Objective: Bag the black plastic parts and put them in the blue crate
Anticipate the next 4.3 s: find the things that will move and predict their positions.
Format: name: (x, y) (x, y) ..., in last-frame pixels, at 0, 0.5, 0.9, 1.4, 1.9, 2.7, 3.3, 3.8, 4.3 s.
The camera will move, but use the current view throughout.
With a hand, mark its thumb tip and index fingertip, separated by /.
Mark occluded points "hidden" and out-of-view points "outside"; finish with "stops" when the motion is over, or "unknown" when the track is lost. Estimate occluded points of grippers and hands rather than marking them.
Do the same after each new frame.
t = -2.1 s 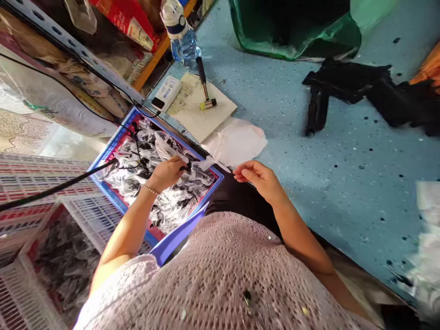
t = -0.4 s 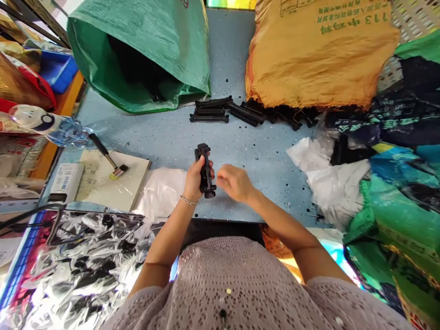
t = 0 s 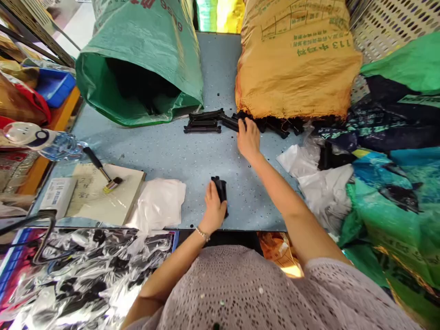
black plastic part: (220, 193) (229, 206) stops
black plastic part: (232, 123) (206, 170) (200, 175) (215, 199) (218, 206) stops
black plastic part: (202, 127) (202, 127) (202, 127) (199, 127) (198, 177) (207, 201) (213, 207) stops
black plastic part: (206, 115) (206, 115) (206, 115) (206, 115) (206, 115) (208, 115) (192, 169) (205, 191) (193, 185)
left hand: (223, 201)/(213, 181) (211, 168)/(204, 159) (202, 172)/(203, 171) (211, 197)/(205, 188) (200, 166)/(194, 154) (202, 192)/(196, 184) (192, 171)/(189, 160) (198, 180)/(203, 182) (193, 180)/(191, 171)
right hand: (239, 136)/(236, 131) (217, 174)/(214, 171) (209, 190)/(216, 193) (210, 128)/(209, 122) (205, 164)/(209, 164) (210, 126)/(208, 117) (200, 174)/(204, 175) (196, 168)/(207, 170) (214, 191)/(219, 197)

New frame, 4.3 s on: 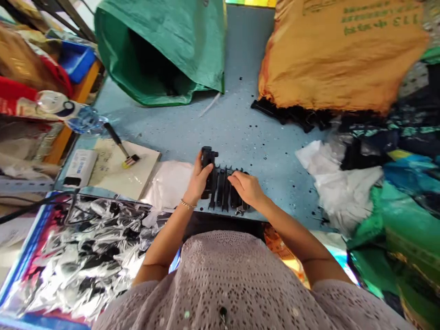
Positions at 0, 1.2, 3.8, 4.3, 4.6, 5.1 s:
black plastic part: (208, 170) hidden (232, 173) stops
black plastic part: hidden (217, 171) (202, 194) (219, 189) (214, 187) (177, 175)
left hand: (209, 164)/(207, 155) (223, 163)/(221, 160) (198, 188)/(198, 174) (183, 189)/(184, 176) (162, 184)/(164, 185) (174, 182)/(172, 184)
right hand: (229, 177)/(233, 184) (225, 156)/(230, 162) unknown

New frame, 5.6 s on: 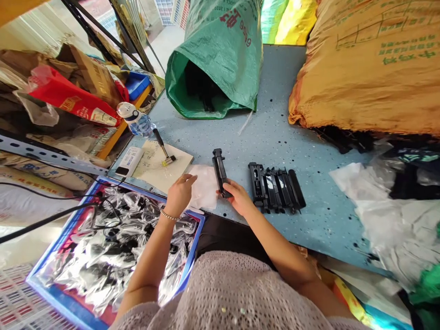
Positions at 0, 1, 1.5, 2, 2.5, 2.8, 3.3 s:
black plastic part: (258, 186) (258, 186) (258, 186) (257, 184) (248, 177) (232, 161) (227, 198)
black plastic part: (221, 172) (169, 223) hidden hidden hidden hidden hidden
clear plastic bag: (201, 185) (175, 225) hidden hidden hidden hidden hidden
left hand: (187, 185)/(196, 178) (174, 221)/(177, 209) (190, 256)/(185, 251) unknown
right hand: (224, 185)/(221, 184) (203, 212)/(196, 210) (214, 211)/(213, 209) (257, 189)/(244, 184) (249, 166)/(244, 168) (237, 165)/(232, 163) (219, 198)/(219, 201)

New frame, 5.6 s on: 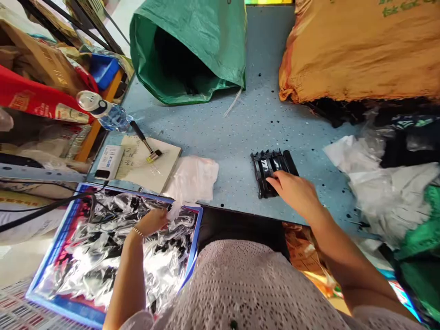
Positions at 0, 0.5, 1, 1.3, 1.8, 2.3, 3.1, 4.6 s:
black plastic part: (263, 174) (249, 178) (239, 171) (230, 169) (206, 166) (202, 189) (155, 242) hidden
clear plastic bag: (196, 178) (196, 178) (196, 178) (198, 179) (193, 181) (193, 177) (162, 242) hidden
right hand: (262, 182)/(264, 181) (261, 184)/(259, 182) (242, 182)/(239, 180) (234, 180)/(230, 180) (207, 177)/(207, 177) (209, 191)/(206, 196) (219, 192)/(220, 192) (271, 180)/(266, 176)

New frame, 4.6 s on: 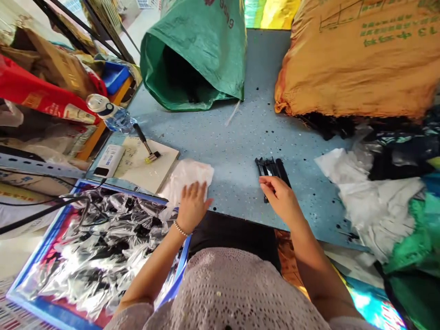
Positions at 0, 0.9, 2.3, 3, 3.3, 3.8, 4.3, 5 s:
black plastic part: (266, 172) (256, 180) (209, 178) (202, 179) (198, 188) (104, 264) hidden hidden
clear plastic bag: (192, 178) (194, 182) (203, 176) (200, 177) (200, 181) (108, 261) hidden hidden
left hand: (209, 199)/(204, 185) (195, 186)/(192, 186) (200, 205)/(210, 192) (183, 221)/(172, 199) (208, 210)/(207, 188) (113, 264)/(109, 259) (150, 251)/(141, 260) (196, 181)/(195, 184)
right hand: (263, 187)/(258, 183) (262, 189)/(260, 178) (212, 186)/(213, 184) (207, 188)/(211, 190) (197, 203)/(203, 202) (205, 199)/(205, 197) (216, 204)/(215, 201) (292, 185)/(291, 177)

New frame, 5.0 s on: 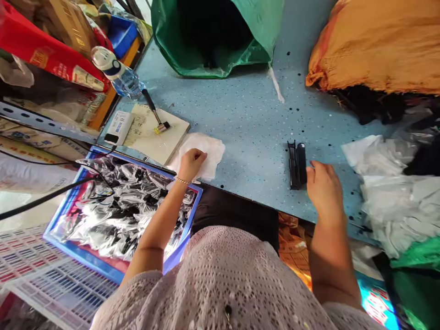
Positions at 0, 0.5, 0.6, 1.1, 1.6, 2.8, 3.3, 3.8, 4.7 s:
black plastic part: (297, 165) (274, 154) (262, 147) (213, 145) (207, 162) hidden hidden hidden hidden
left hand: (205, 156)/(204, 159) (184, 163)/(187, 163) (185, 155)/(187, 158) (195, 154)/(188, 154) (181, 161)/(186, 144) (156, 221)/(152, 225) (177, 221)/(168, 219) (184, 224)/(175, 225) (205, 61)/(185, 49)
right hand: (311, 169)/(311, 161) (284, 166)/(288, 153) (262, 166)/(264, 155) (213, 159)/(205, 157) (217, 175)/(212, 159) (213, 181)/(211, 177) (221, 179)/(219, 174) (225, 178)/(221, 175) (336, 106)/(331, 103)

